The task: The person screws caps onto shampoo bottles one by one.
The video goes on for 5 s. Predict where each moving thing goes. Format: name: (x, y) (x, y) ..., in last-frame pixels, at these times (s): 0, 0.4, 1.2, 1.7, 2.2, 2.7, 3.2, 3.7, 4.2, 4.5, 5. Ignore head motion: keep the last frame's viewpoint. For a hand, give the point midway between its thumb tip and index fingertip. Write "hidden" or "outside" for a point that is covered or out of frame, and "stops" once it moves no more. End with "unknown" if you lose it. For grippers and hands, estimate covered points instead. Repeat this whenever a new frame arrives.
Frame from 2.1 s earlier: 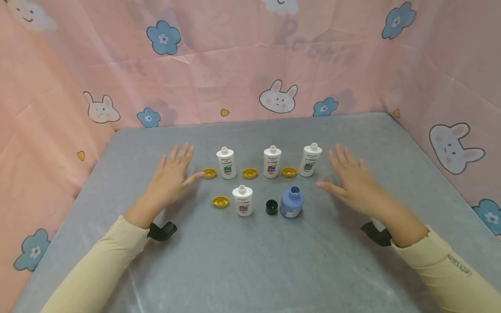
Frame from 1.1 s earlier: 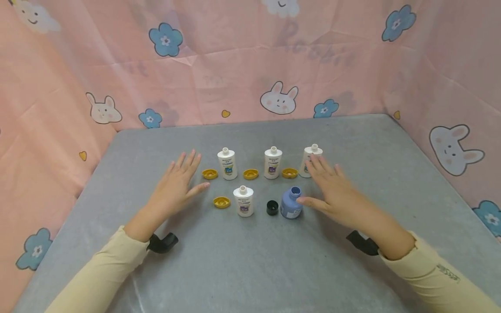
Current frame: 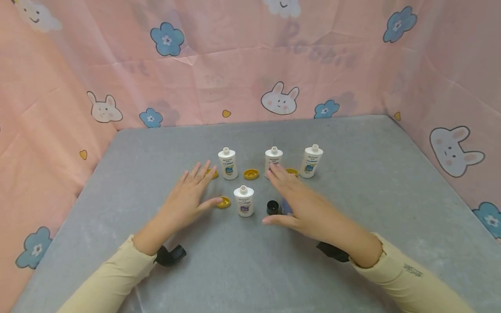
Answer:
white shampoo bottle with purple label: (244, 203) (244, 203) (244, 203) (244, 203) (244, 201) (244, 201) (250, 193) (253, 184) (252, 185) (251, 188) (250, 188)
gold oval bottle cap: (223, 203) (223, 203) (223, 203) (223, 203) (223, 203) (221, 202) (219, 188) (224, 175) (224, 171) stops
right hand: (272, 195) (262, 198) (253, 197) (252, 197) (248, 199) (249, 199) (252, 190) (255, 177) (255, 178) (254, 183) (252, 181)

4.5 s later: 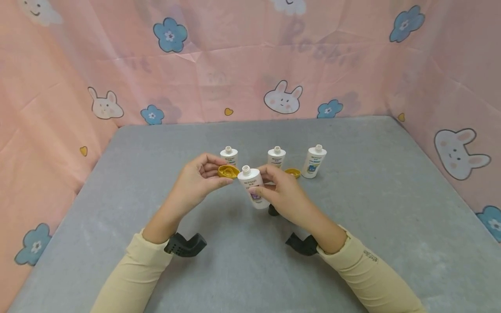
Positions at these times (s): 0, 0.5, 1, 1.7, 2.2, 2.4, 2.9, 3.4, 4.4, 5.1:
gold oval bottle cap: (229, 171) (225, 170) (225, 173) (231, 175) (233, 179) stops
right hand: (257, 183) (255, 181) (255, 184) (252, 189) stops

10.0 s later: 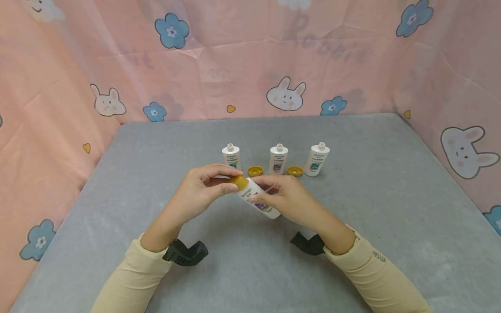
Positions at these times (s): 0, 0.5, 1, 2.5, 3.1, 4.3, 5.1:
white shampoo bottle with purple label: (259, 198) (260, 203) (260, 213) (259, 198) (258, 189) (260, 195) (260, 200)
right hand: (256, 191) (255, 195) (256, 201) (257, 190) stops

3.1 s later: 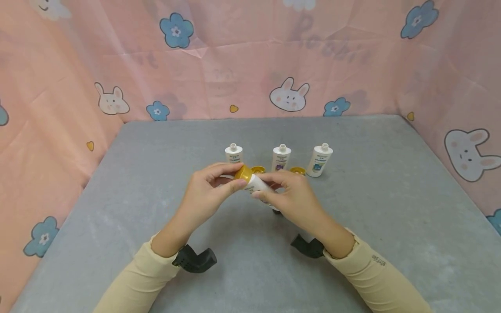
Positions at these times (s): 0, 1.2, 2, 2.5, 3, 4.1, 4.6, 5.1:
white shampoo bottle with purple label: (261, 189) (263, 195) (263, 200) (263, 206) (260, 198) (241, 182) (243, 191) (244, 192)
gold oval bottle cap: (243, 175) (246, 176) (248, 178) (248, 181) (245, 172) (235, 165) (240, 175) (242, 176)
left hand: (253, 175) (255, 175) (254, 177) (256, 180) (254, 174) (245, 169) (249, 179) (251, 181)

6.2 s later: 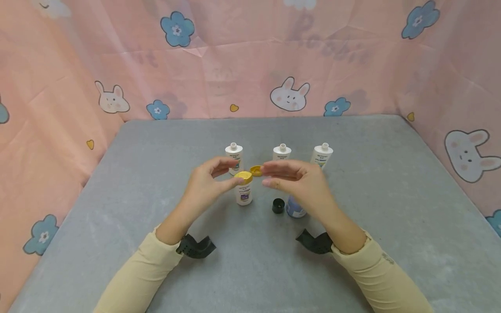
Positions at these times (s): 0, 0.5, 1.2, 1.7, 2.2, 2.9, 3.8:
black round bottle cap: (279, 206) (279, 206) (279, 206) (279, 206) (279, 206) (280, 206) (282, 196)
blue round bottle: (295, 208) (295, 208) (295, 208) (295, 208) (295, 208) (305, 202) (311, 192)
left hand: (247, 172) (269, 180) (294, 193) (294, 197) (294, 201) (291, 205) (291, 197)
right hand: (269, 174) (280, 171) (308, 179) (307, 190) (305, 196) (304, 201) (308, 191)

